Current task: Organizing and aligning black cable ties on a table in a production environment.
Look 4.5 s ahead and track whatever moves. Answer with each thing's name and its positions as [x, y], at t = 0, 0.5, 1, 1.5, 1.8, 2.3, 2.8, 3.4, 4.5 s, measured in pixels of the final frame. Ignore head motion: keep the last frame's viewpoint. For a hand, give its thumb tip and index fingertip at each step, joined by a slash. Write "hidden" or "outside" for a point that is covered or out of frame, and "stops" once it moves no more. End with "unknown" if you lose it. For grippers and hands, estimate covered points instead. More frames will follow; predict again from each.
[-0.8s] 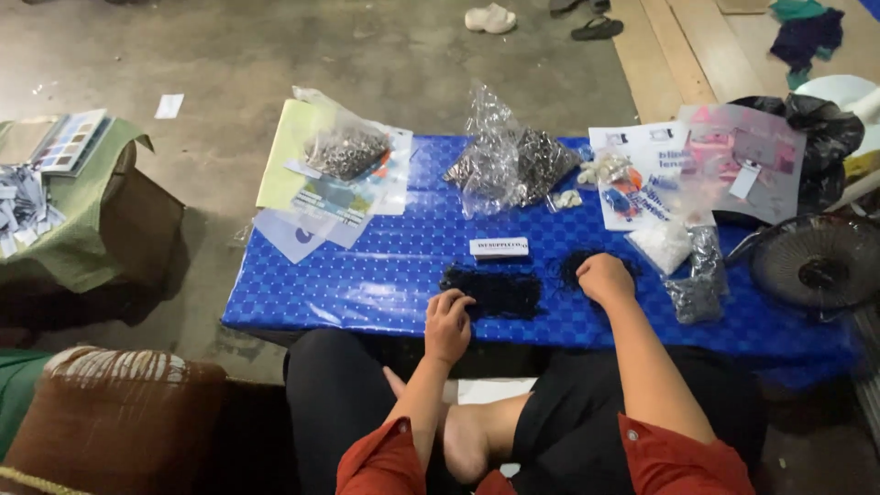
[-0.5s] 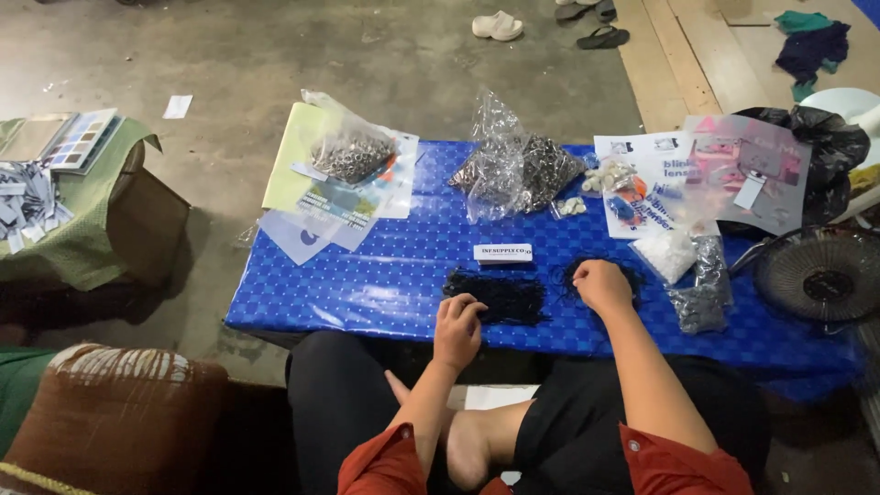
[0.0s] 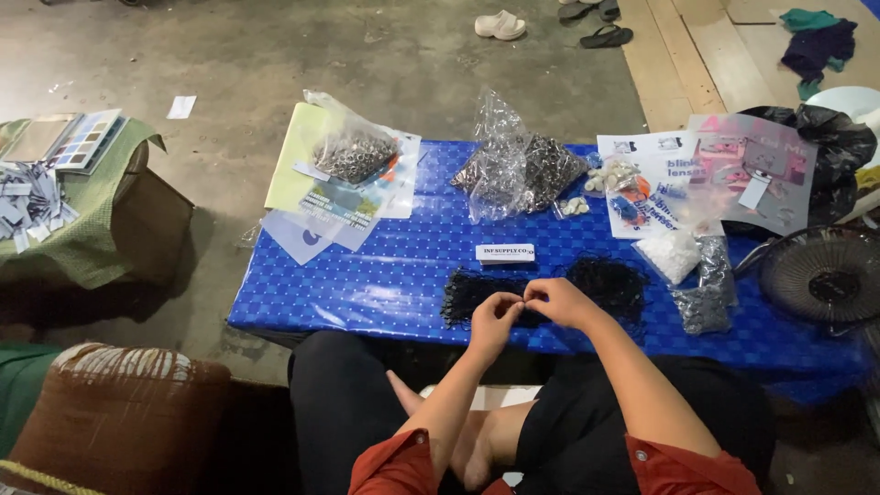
thin black cable tie: [524, 301] [506, 290] [494, 293] hidden hidden hidden hidden hidden hidden
thin black cable tie: hidden hidden hidden hidden hidden hidden [604, 250] [531, 284] [495, 301]
left hand: [520, 304]/[522, 297] [480, 293]/[479, 290] [445, 298]/[445, 294] [442, 300]/[446, 298] [443, 298]/[447, 295] [442, 297]/[449, 294] [451, 301]/[459, 296] [532, 290]/[531, 282] [453, 310]/[454, 308]
right hand: [527, 305]/[526, 307] [534, 291]/[534, 293] [541, 293]/[540, 296] [575, 308]/[576, 308] [579, 302]/[579, 300] [593, 290]/[591, 292] [608, 240]/[606, 240] [536, 285]/[531, 282] [543, 307]/[536, 309]

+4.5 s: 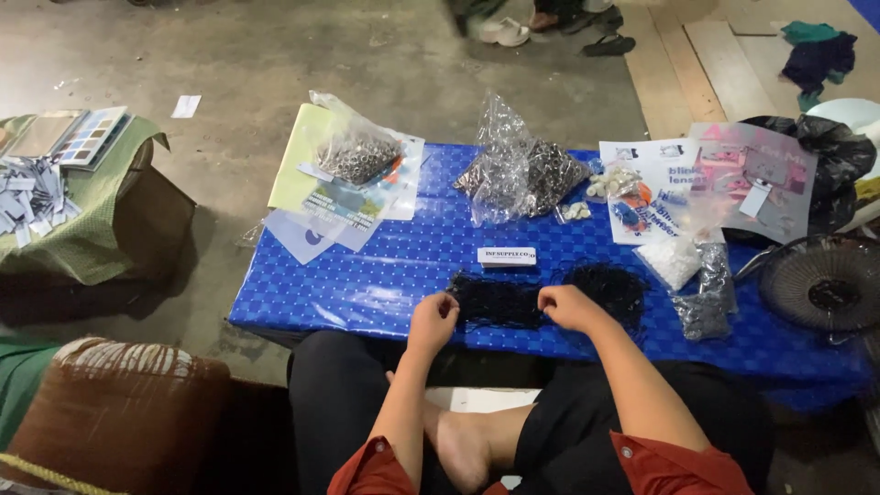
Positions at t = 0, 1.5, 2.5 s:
right hand: [546, 310]/[539, 312] [538, 310]/[533, 311] [599, 313]/[601, 307]

